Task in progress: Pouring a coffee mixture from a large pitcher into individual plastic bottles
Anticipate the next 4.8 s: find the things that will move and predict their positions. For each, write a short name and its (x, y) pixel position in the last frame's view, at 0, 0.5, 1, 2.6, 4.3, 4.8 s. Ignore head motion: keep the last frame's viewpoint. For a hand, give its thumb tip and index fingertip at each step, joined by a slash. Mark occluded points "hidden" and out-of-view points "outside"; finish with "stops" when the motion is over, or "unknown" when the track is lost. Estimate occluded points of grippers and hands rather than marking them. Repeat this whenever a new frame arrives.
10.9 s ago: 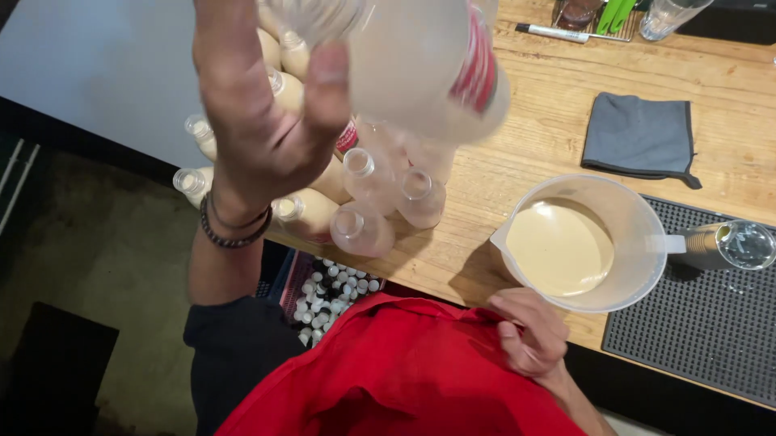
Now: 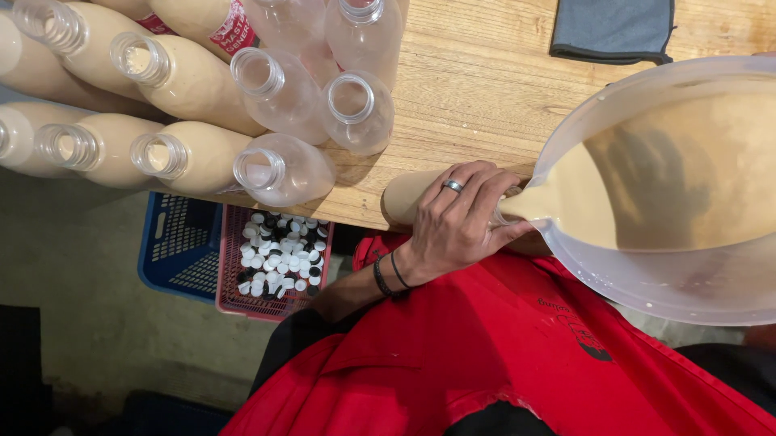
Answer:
large translucent pitcher: hidden hidden (626, 174) (575, 177) stops
clear plastic bottle: (439, 201) (436, 205) (429, 210) (408, 208) hidden hidden
left hand: (534, 226)/(512, 180) (531, 226)/(507, 180) (497, 231)/(479, 183) (442, 233)/(406, 202) unknown

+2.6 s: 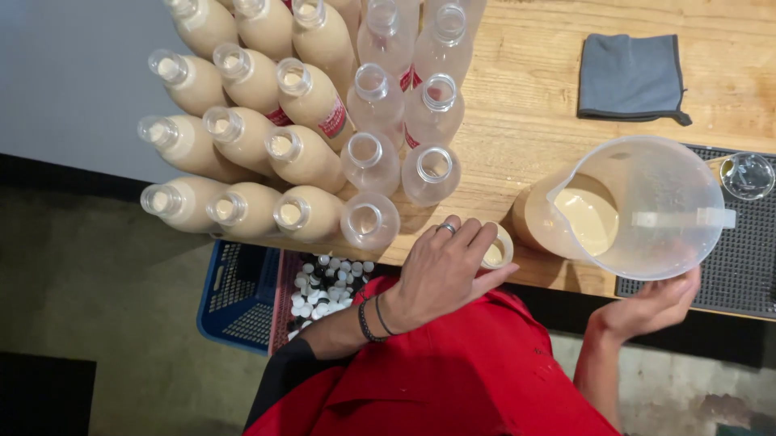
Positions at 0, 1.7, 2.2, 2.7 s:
clear plastic bottle: (485, 246) hidden hidden outside
right hand: (687, 284)/(690, 251) (457, 218)/(468, 180) (456, 209)/(463, 175) (456, 210)/(461, 180)

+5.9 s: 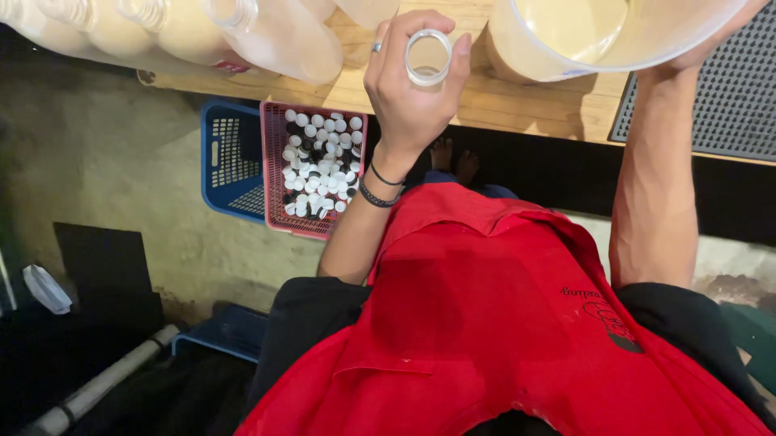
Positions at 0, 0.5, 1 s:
clear plastic bottle: (426, 63) (435, 51) (435, 38)
left hand: (463, 37)/(444, 32) (478, 36)/(456, 24) (477, 28)/(454, 20)

